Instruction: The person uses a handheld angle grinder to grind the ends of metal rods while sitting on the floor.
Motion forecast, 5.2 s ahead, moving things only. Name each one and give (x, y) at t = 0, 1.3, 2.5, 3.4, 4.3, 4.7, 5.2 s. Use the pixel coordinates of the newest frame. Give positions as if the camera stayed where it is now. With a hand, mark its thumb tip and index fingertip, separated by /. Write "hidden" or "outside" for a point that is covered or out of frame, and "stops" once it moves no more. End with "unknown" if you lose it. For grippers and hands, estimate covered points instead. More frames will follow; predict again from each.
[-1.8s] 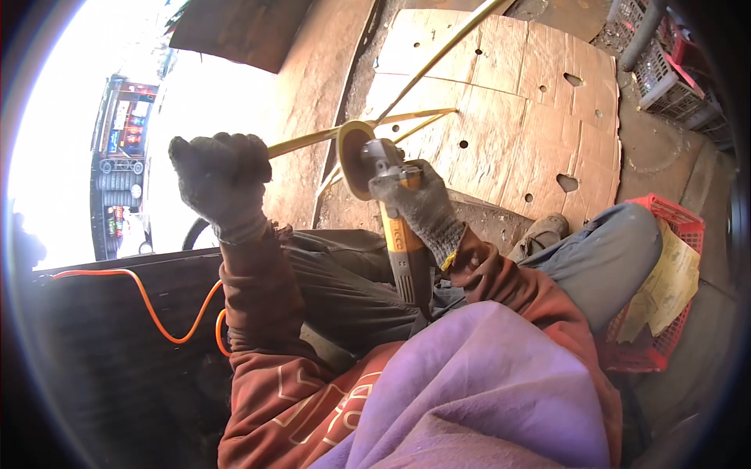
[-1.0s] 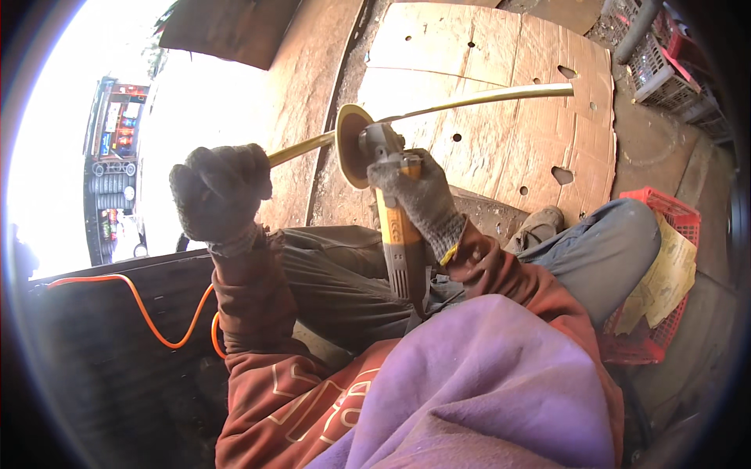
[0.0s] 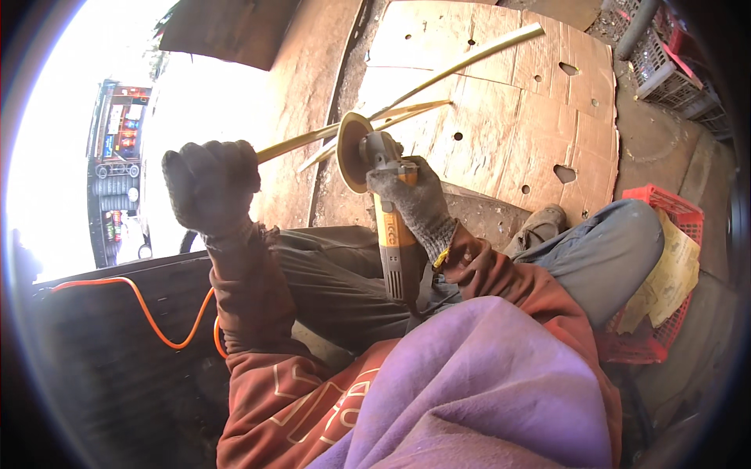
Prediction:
yellow and gray angle grinder: (390, 211) (364, 225) (372, 222) (379, 212) (372, 221) (369, 220) (375, 223)
brass-colored metal rod frame: (373, 118) (384, 118) (396, 117) (379, 122) (366, 121) stops
left hand: (169, 163)/(206, 179) (172, 150)/(210, 158) (179, 148)/(235, 178) (173, 169)/(226, 194) (168, 170)/(223, 191) (178, 163)/(225, 185) (184, 147)/(232, 165)
right hand: (373, 179)/(385, 168) (358, 189)/(355, 170) (386, 178)/(371, 172) (395, 159)/(382, 158) (377, 183)/(373, 176) (368, 186)/(365, 174) (368, 184)/(368, 171)

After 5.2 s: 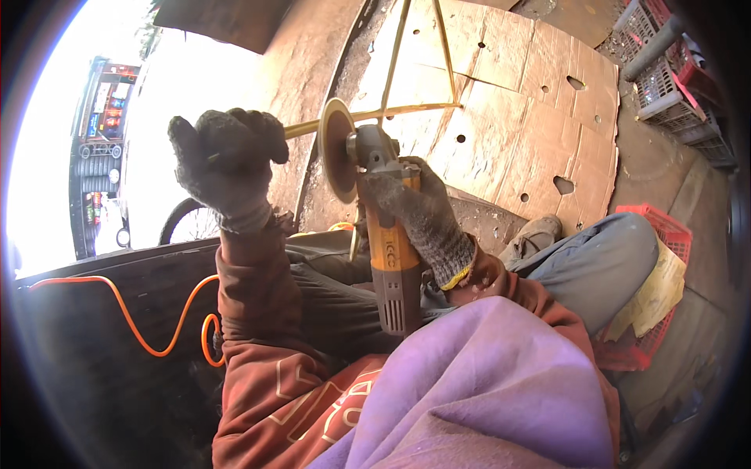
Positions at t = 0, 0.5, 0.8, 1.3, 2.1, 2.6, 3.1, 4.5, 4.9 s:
yellow and gray angle grinder: (384, 225) (406, 206) (385, 226) (392, 215) (389, 211) (380, 219) (381, 220) (387, 217) (425, 201)
brass-colored metal rod frame: (383, 113) (379, 111) (381, 112) (383, 113) (376, 109) (368, 116) (348, 119) (387, 117) (384, 98)
left hand: (171, 126)/(228, 152) (169, 116)/(216, 145) (172, 131)/(215, 169) (168, 142)/(217, 172) (167, 135)/(207, 155) (173, 135)/(208, 159) (198, 121)/(243, 135) (176, 133)/(224, 165) (211, 52)/(241, 58)
right hand: (381, 182)/(377, 168) (398, 166)/(399, 160) (374, 189)/(378, 174) (380, 179)/(383, 170) (378, 175)/(380, 170) (375, 185)/(369, 177) (390, 177)/(385, 169) (384, 178)/(380, 174) (445, 155)/(435, 148)

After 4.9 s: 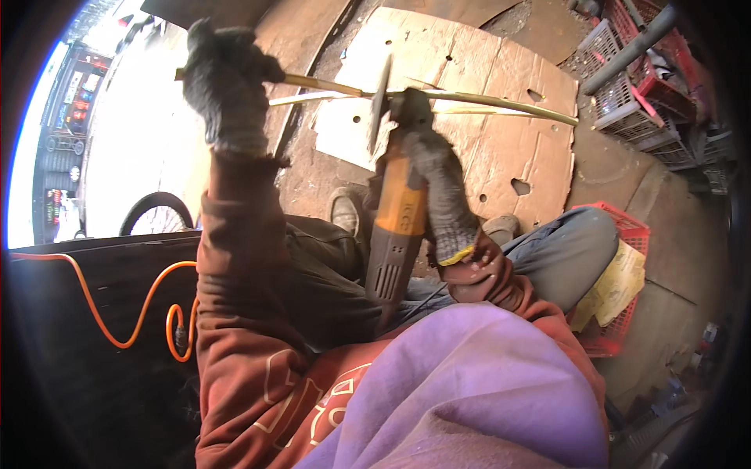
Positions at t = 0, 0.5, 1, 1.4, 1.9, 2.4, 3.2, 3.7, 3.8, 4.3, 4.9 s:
yellow and gray angle grinder: (400, 188) (623, 260) (520, 200) (401, 192) (367, 177) (384, 172) (377, 169) (371, 190) (371, 185) (382, 174) (381, 181)
brass-colored metal rod frame: (368, 94) (411, 110) (283, 68) (285, 91) (245, 128) (228, 133) (243, 119) stops
left hand: (219, 29)/(246, 40) (416, 93)/(393, 102) (282, 35)/(281, 67) (240, 60)/(255, 68) (104, 112)/(111, 120) (98, 90)/(111, 101) (113, 65)/(128, 71) (110, 85)/(116, 92) (111, 85)/(117, 92) (125, 81)/(124, 89) (134, 83)/(128, 89)
right hand: (421, 146)/(410, 142) (651, 198)/(617, 180) (522, 158)/(506, 137) (379, 166)/(394, 158) (352, 151)/(363, 147) (369, 144)/(378, 145) (364, 144)/(372, 147) (360, 168)/(367, 167) (360, 165)/(367, 161) (372, 147)/(378, 151) (375, 152)/(379, 156)

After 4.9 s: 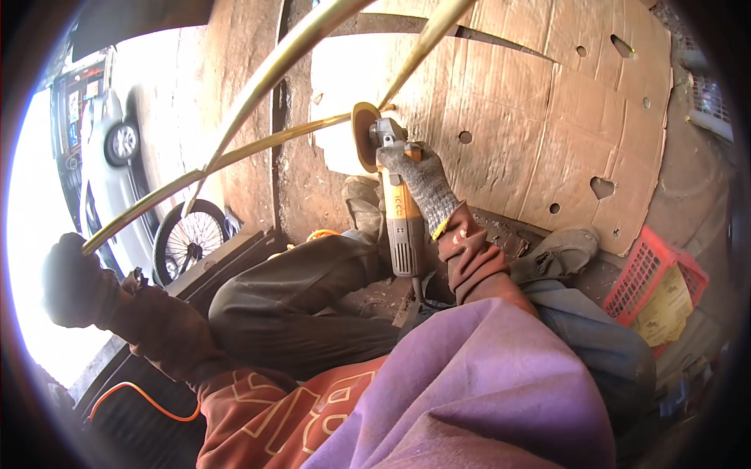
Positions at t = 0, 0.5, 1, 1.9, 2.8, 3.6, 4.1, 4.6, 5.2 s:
yellow and gray angle grinder: (395, 193) (399, 192) (398, 193) (390, 196) (394, 198) (370, 202) (364, 210) (367, 209) (393, 194)
left hand: (76, 249)/(76, 260) (68, 253)/(68, 260) (74, 248)/(74, 256) (61, 263)/(72, 257) (60, 258)/(77, 253) (83, 232)/(80, 247) (70, 247)/(73, 255) stops
right hand: (382, 154)/(391, 150) (383, 152)/(396, 149) (380, 155)/(391, 153) (370, 163)/(386, 152) (374, 163)/(388, 155) (351, 171)/(366, 153) (339, 177)/(355, 159) (343, 172)/(360, 155) (382, 152)/(389, 150)

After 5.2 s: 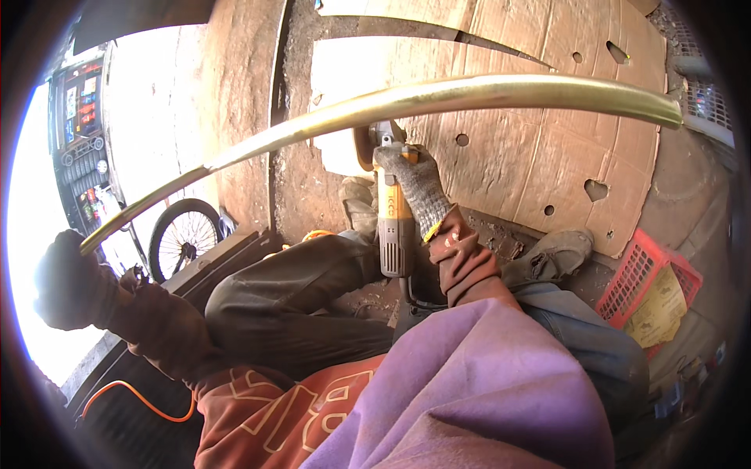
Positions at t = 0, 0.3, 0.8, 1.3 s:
right hand: (380, 154)/(387, 152) (381, 154)/(388, 154) (370, 163)/(380, 162) (358, 164)/(374, 154)

